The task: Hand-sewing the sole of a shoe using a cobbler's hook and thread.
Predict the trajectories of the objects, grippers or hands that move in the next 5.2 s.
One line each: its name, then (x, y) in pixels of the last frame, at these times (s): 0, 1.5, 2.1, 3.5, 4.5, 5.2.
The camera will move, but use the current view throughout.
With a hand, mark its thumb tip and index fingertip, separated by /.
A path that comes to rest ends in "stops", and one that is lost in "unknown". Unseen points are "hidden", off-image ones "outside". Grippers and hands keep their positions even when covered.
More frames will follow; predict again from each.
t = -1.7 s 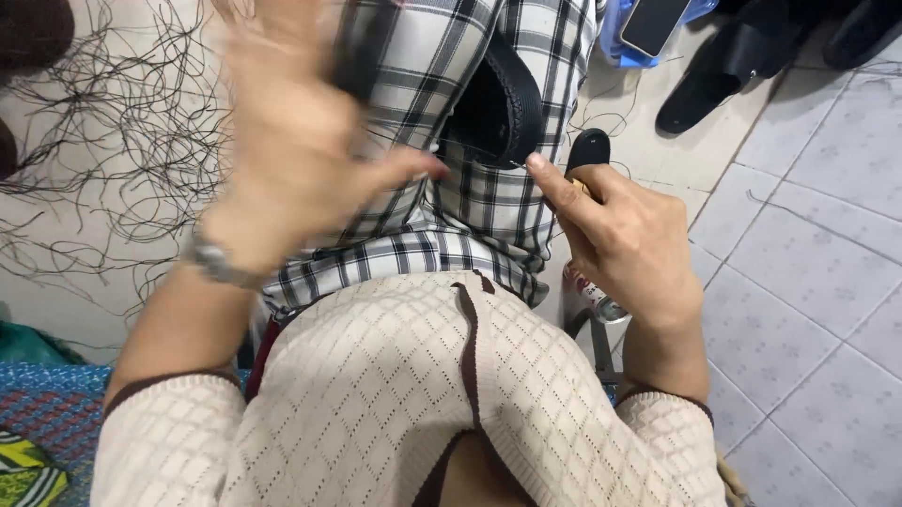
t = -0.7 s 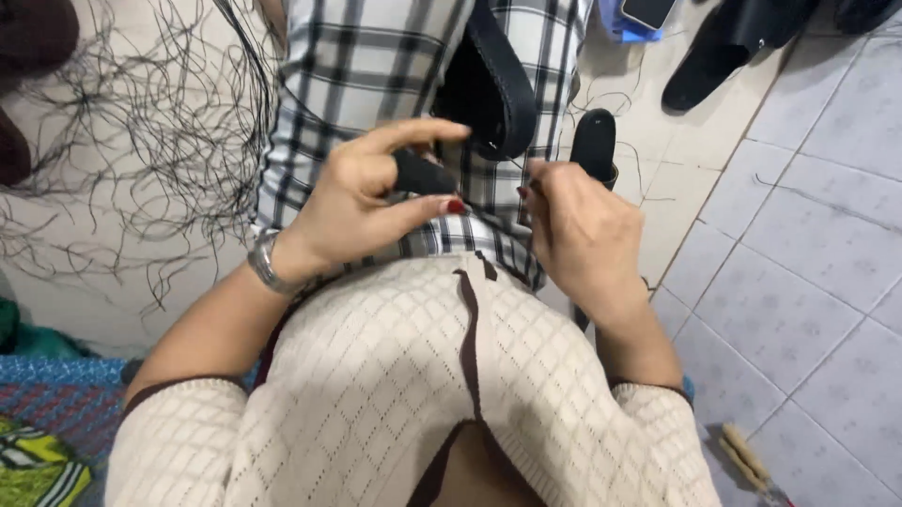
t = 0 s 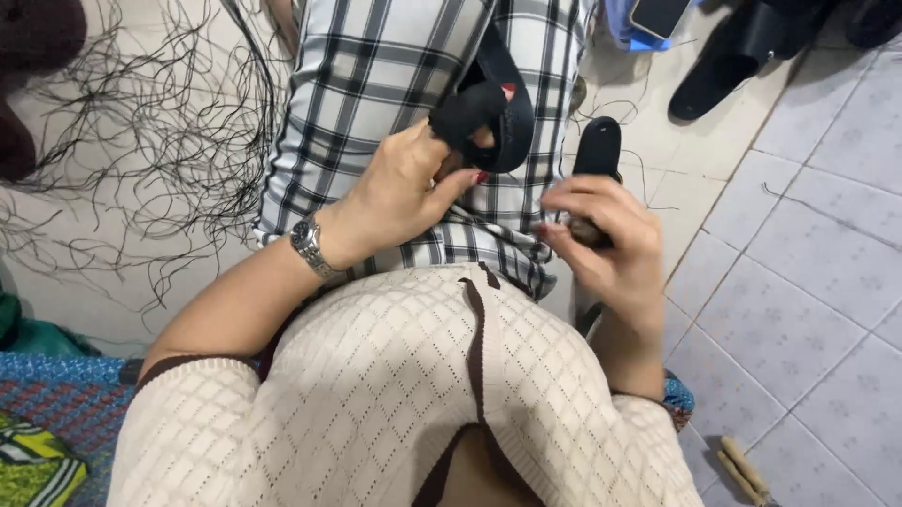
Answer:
cobbler's hook with wooden handle: (584, 230) (555, 195) (568, 186) (549, 193) (546, 205) (572, 213)
black sewing thread: (516, 208) (500, 169) hidden (484, 171) hidden hidden
left hand: (488, 170)/(463, 173) (481, 145)/(439, 164) (134, 16)/(85, 39) (466, 191)/(471, 167) (467, 193)/(471, 182) (460, 204)/(463, 190)
right hand: (538, 223)/(538, 198) (518, 169)/(519, 181) (559, 193)/(531, 163) (532, 198)/(523, 180) (541, 212)/(509, 177) (560, 224)/(539, 192)

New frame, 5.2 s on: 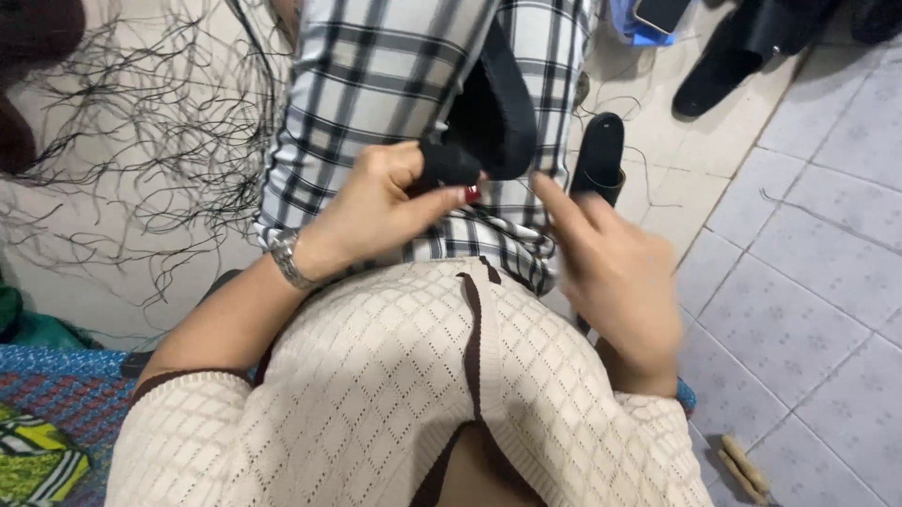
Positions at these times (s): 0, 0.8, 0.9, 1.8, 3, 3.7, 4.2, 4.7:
cobbler's hook with wooden handle: (575, 211) (566, 219) (525, 226) (550, 191) (561, 188) (548, 201) (563, 208) (540, 198)
black sewing thread: hidden hidden (478, 195) (493, 171) hidden (483, 182) hidden hidden
left hand: (463, 202)/(466, 187) (464, 184)/(457, 179) (465, 182)/(465, 174) (486, 146)/(447, 168) (522, 169)/(492, 103) (469, 201)/(470, 180) (447, 196)/(441, 193) (446, 189)/(413, 206)
right hand: (563, 223)/(542, 190) (530, 220)/(521, 212) (496, 210)/(488, 192) (504, 177)/(502, 190) (557, 199)/(522, 161) (537, 207)/(527, 191) (565, 214)/(533, 180) (542, 199)/(502, 161)

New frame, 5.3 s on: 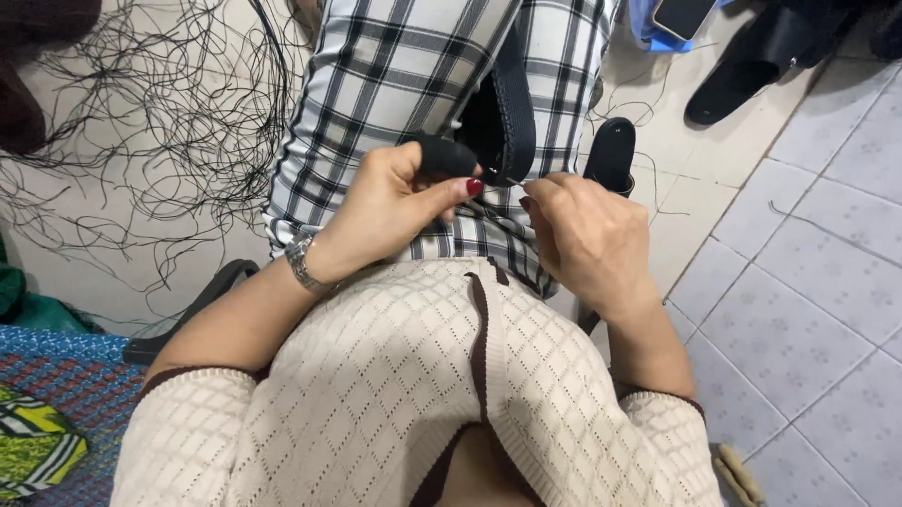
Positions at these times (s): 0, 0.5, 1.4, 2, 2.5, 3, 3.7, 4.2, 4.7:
cobbler's hook with wooden handle: (550, 197) (597, 239) (866, 215) (573, 172) (574, 189) (593, 199) (581, 186) (575, 192) (571, 196)
black sandal with stitched sole: (502, 113) (512, 115) (500, 116) (518, 83) (519, 86) (516, 98) (528, 89) stops
black sewing thread: (489, 179) (527, 210) hidden hidden hidden hidden hidden hidden (510, 170)
left hand: (475, 183)/(478, 160) (490, 188)/(466, 183) (208, 25)/(163, 37) (497, 172)/(452, 178) (502, 129)/(462, 151) (168, 1)/(126, 11) (552, 152)/(504, 112) (526, 175)/(490, 115) (491, 178)/(495, 159)
right hand: (533, 200)/(526, 187) (545, 233)/(549, 230) (849, 179)/(876, 178) (525, 152)/(550, 116) (535, 164)/(537, 177) (571, 201)/(552, 172) (575, 198)/(545, 155) (549, 185)/(553, 163) (554, 196)/(551, 181)

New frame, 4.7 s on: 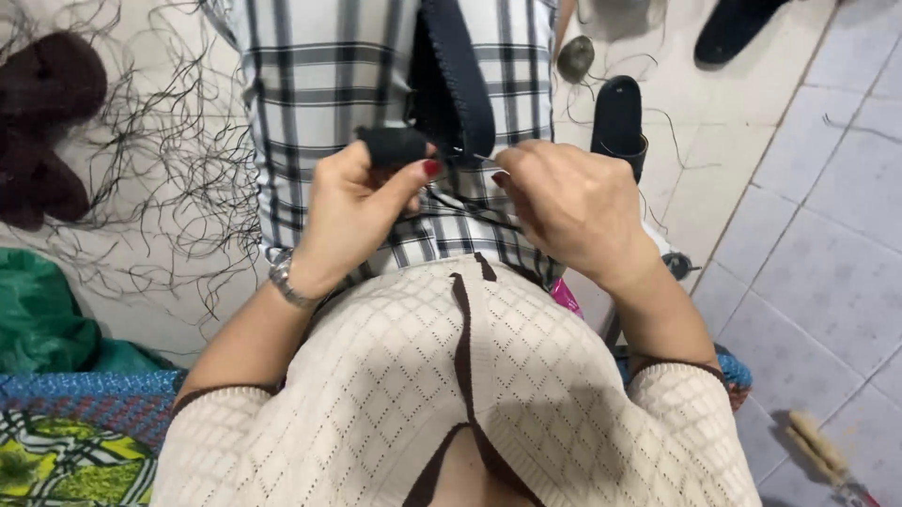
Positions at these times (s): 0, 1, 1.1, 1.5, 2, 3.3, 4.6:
cobbler's hook with wooden handle: (521, 173) (551, 191) (544, 187) (571, 168) (582, 182) (600, 206) (554, 149)
black sewing thread: (451, 159) (475, 171) (478, 170) (490, 166) (490, 164) hidden hidden
left hand: (434, 172)/(433, 151) (446, 156)/(431, 138) (448, 158)/(433, 142) (418, 165)/(411, 158) (396, 154)/(392, 149) (286, 131)/(275, 137) (177, 102)/(131, 105)
right hand: (506, 177)/(496, 162) (515, 205)/(516, 206) (507, 198)/(506, 201) (518, 188)/(522, 181) (533, 195)/(529, 168) (625, 149)/(618, 166) (538, 163)/(503, 133)

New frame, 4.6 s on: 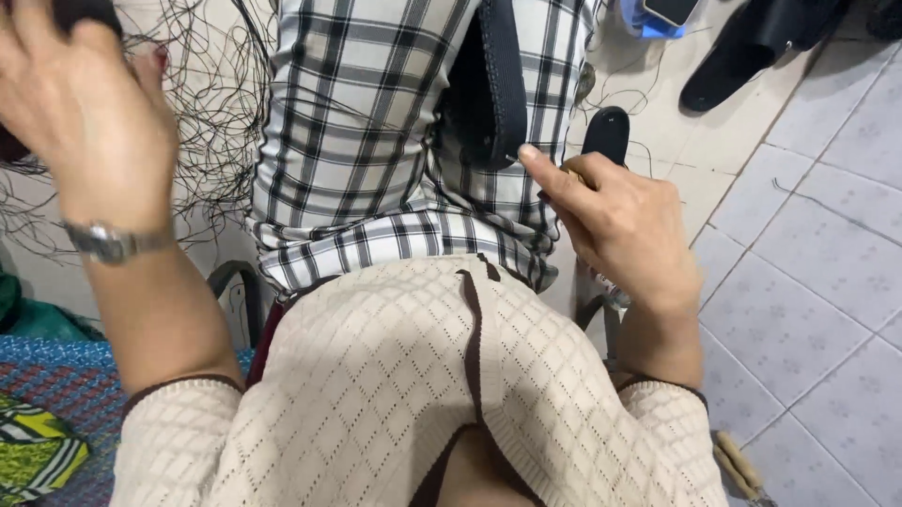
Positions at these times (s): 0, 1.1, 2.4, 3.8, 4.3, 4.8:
cobbler's hook with wooden handle: (572, 177) (544, 197) (581, 202) (599, 209) (544, 206) (544, 199)
black sewing thread: hidden hidden (522, 203) (517, 196) (479, 191) (487, 173)
left hand: (179, 58)/(125, 51) (494, 195)/(461, 139) (477, 183)/(447, 178) (464, 174)/(420, 192) (422, 180)/(409, 193) (473, 150)/(434, 170)
right hand: (552, 188)/(529, 155) (515, 196)/(518, 171) (539, 212)/(540, 214) (530, 218)/(541, 222) (497, 198)/(509, 178) (493, 193)/(492, 205)

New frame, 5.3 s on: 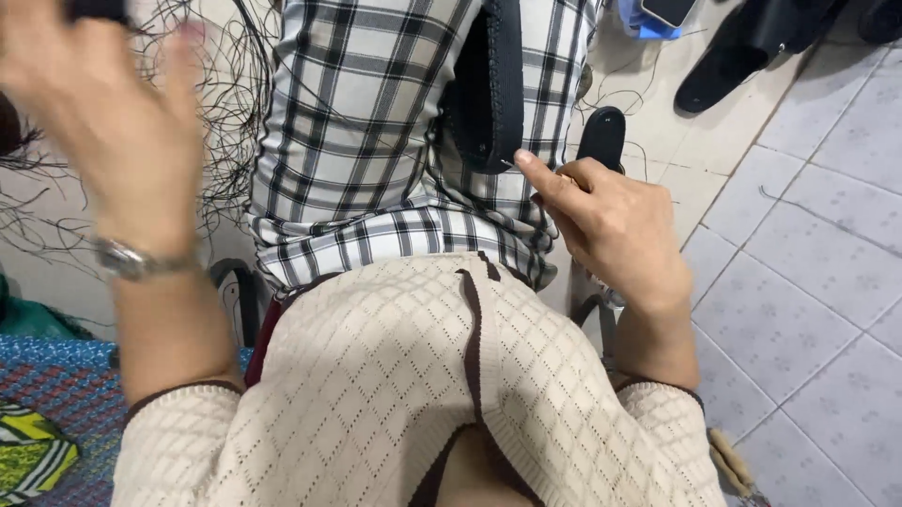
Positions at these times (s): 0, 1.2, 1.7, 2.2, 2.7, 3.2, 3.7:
cobbler's hook with wooden handle: (565, 183) (547, 181) (543, 186) stops
black sewing thread: hidden (471, 172) (478, 190) (474, 172) (468, 175) stops
left hand: (207, 56)/(162, 73) (464, 211)/(422, 201) (415, 170)/(384, 167) (442, 189)/(431, 205) (446, 221)/(446, 208) (459, 210)/(427, 212) (450, 223)/(449, 208)
right hand: (545, 190)/(523, 158) (526, 186)/(535, 193) (534, 189)/(532, 177) (529, 193)/(532, 181) (530, 186)/(530, 174) stops

